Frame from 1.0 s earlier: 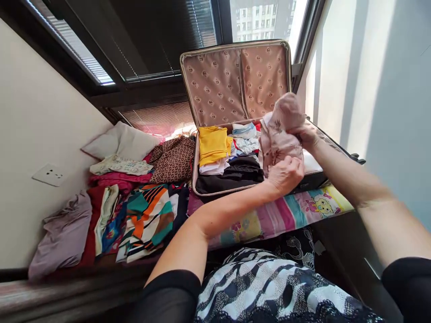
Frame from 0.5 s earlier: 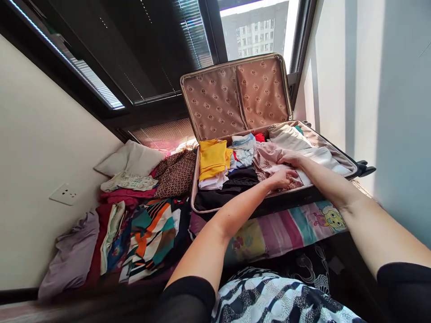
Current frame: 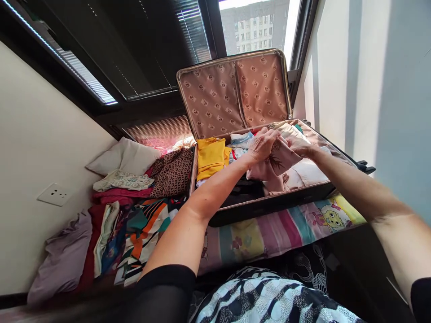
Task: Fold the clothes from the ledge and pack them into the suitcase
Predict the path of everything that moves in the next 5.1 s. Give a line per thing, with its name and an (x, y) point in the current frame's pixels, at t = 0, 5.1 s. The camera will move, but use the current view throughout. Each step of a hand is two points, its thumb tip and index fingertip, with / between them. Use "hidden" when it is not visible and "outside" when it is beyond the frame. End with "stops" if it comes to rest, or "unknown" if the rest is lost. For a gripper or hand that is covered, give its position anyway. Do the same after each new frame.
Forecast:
pale pink printed garment: (273, 158) (275, 176)
teal, orange and white patterned garment: (143, 236) (144, 260)
left hand: (271, 144)/(279, 139) (147, 271)/(141, 276)

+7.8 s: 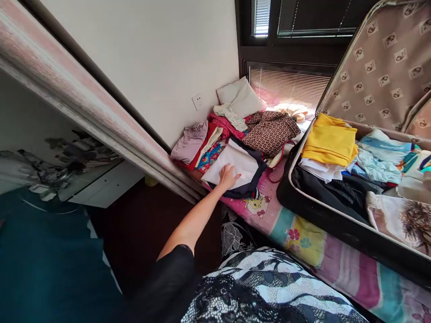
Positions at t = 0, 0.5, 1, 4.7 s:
white hair dryer with red cord: (275, 159) (275, 159) (279, 138) (211, 75)
left hand: (239, 176)/(234, 167) (275, 165)/(274, 159) (279, 151)/(279, 151) (215, 126)/(214, 110)

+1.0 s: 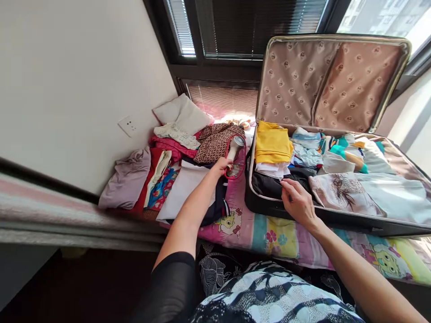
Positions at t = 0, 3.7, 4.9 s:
white hair dryer with red cord: (234, 150) (121, 103) (222, 180)
left hand: (237, 161)/(237, 160) (153, 156)/(148, 138) (189, 243)/(195, 207)
right hand: (284, 190)/(277, 183) (214, 175)/(227, 177) unknown

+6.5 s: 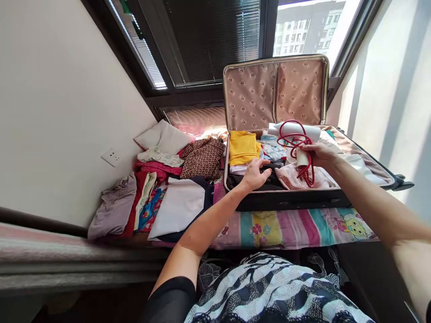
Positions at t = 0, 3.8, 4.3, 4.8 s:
white hair dryer with red cord: (296, 136) (286, 173) stops
white and navy garment: (181, 207) (189, 203) (187, 209) (179, 219)
left hand: (269, 170)/(271, 163) (176, 213)/(172, 213) (174, 208)/(168, 208) (161, 211)/(160, 211)
right hand: (298, 150)/(300, 145) (204, 204)/(207, 198) (203, 210)/(204, 206) (201, 212)/(199, 206)

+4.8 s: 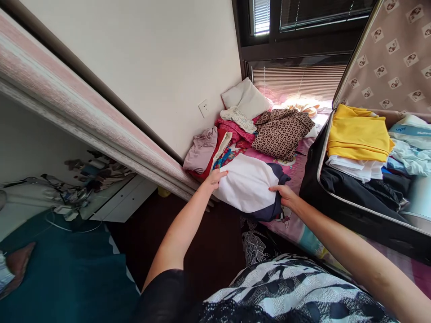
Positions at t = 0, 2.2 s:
white and navy garment: (251, 186) outside
left hand: (233, 170)/(231, 168) (395, 110)/(405, 96)
right hand: (268, 188)/(266, 181) outside

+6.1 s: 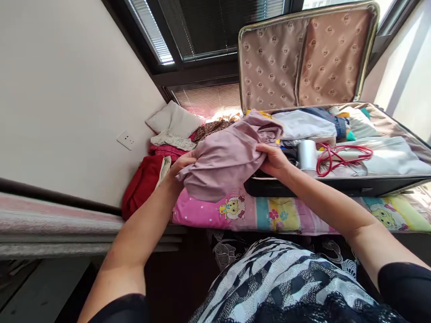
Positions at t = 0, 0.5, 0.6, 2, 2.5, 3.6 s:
mauve garment: (228, 157) (324, 155) (321, 155) (264, 161) (264, 161) hidden
dark red garment: (141, 184) (141, 184) (141, 184) (141, 184) (130, 185) (152, 194)
left hand: (193, 166)/(202, 155) (284, 149)/(292, 148) (287, 151)/(293, 148) (163, 187)/(146, 183) (155, 194)/(149, 186) (166, 210)/(174, 196)
right hand: (252, 147)/(252, 142) (347, 162)/(352, 154) (356, 161)/(361, 153) (254, 190)/(240, 174) (209, 210)/(203, 205) (170, 181)/(170, 186)

